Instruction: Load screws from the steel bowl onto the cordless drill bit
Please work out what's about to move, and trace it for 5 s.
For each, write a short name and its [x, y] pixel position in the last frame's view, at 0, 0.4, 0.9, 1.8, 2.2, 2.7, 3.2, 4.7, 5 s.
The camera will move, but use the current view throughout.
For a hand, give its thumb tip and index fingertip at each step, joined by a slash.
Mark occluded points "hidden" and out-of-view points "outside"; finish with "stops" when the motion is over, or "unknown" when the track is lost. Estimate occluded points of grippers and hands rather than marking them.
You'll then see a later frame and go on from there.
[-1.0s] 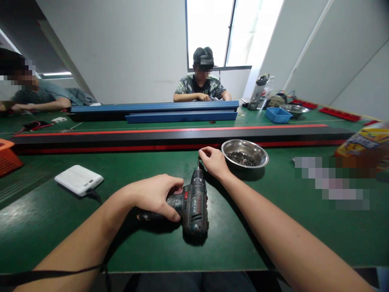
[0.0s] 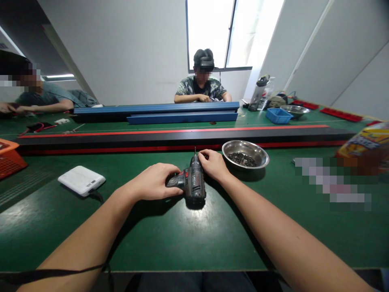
right hand: [200, 154]/[196, 155] [200, 154]/[196, 155] [200, 153]/[198, 154] [217, 147]/[226, 157] [218, 147]/[227, 157] [230, 147]/[230, 148] [229, 145]/[230, 148] [231, 136]/[231, 136] [234, 139]/[232, 138]

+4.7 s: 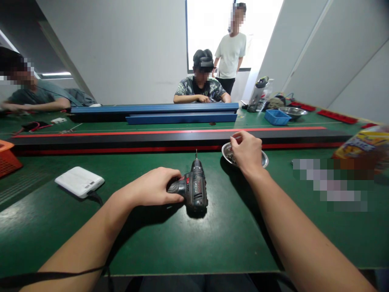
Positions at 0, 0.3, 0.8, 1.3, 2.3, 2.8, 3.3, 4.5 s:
black cordless drill: [193, 189] [193, 189] [193, 195] [192, 205] stops
small black screw: [232, 138] [232, 139] [207, 146] [199, 157] [197, 157] stops
left hand: [182, 199]/[180, 188] [183, 198]/[180, 187] [182, 210]/[180, 194] [178, 224]/[185, 200] [177, 227]/[179, 203] [178, 225]/[179, 201] stops
right hand: [232, 138]/[232, 138] [234, 141]/[233, 140] [208, 147]/[206, 144] [200, 155]/[197, 152] [200, 159]/[195, 154] [201, 160]/[195, 152] [202, 159]/[196, 153] [201, 160]/[194, 157]

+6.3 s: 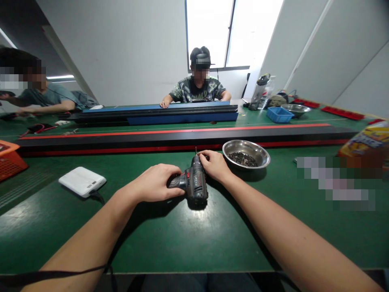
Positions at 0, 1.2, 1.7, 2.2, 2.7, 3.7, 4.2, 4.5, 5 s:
black cordless drill: [193, 182] [193, 183] [193, 183] [192, 183] [193, 183] [191, 202] stops
left hand: [183, 192]/[181, 181] [182, 193]/[181, 181] [182, 192]/[181, 181] [182, 193]/[181, 180] [182, 193]/[181, 181] [178, 221]/[182, 198] stops
right hand: [201, 156]/[196, 156] [216, 142]/[214, 142] [238, 137]/[241, 147] [231, 162]/[230, 163] [233, 151]/[231, 155] [201, 156]/[199, 157] stops

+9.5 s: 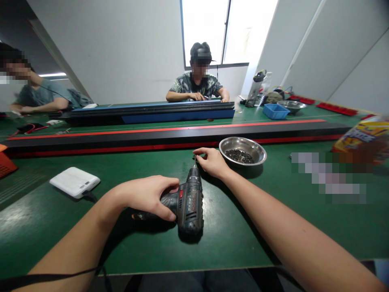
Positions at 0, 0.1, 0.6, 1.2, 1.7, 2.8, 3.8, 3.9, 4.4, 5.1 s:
black cordless drill: [187, 203] [187, 203] [187, 203] [187, 202] [187, 202] [187, 203] [187, 203] [187, 203] [187, 203] [188, 193]
left hand: [174, 220]/[180, 196] [174, 220]/[179, 196] [173, 220]/[179, 197] [174, 220]/[179, 197] [173, 220]/[180, 197] [173, 219]/[179, 196] [173, 219]/[178, 197] [173, 220]/[178, 197] [173, 220]/[179, 197] [179, 208]/[176, 191]

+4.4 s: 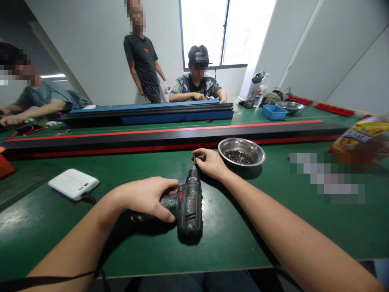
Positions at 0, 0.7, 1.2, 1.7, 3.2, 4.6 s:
black cordless drill: [187, 204] [188, 194] [190, 182] stops
left hand: [173, 221]/[179, 198] [178, 209]/[176, 192] [180, 193]/[178, 180] stops

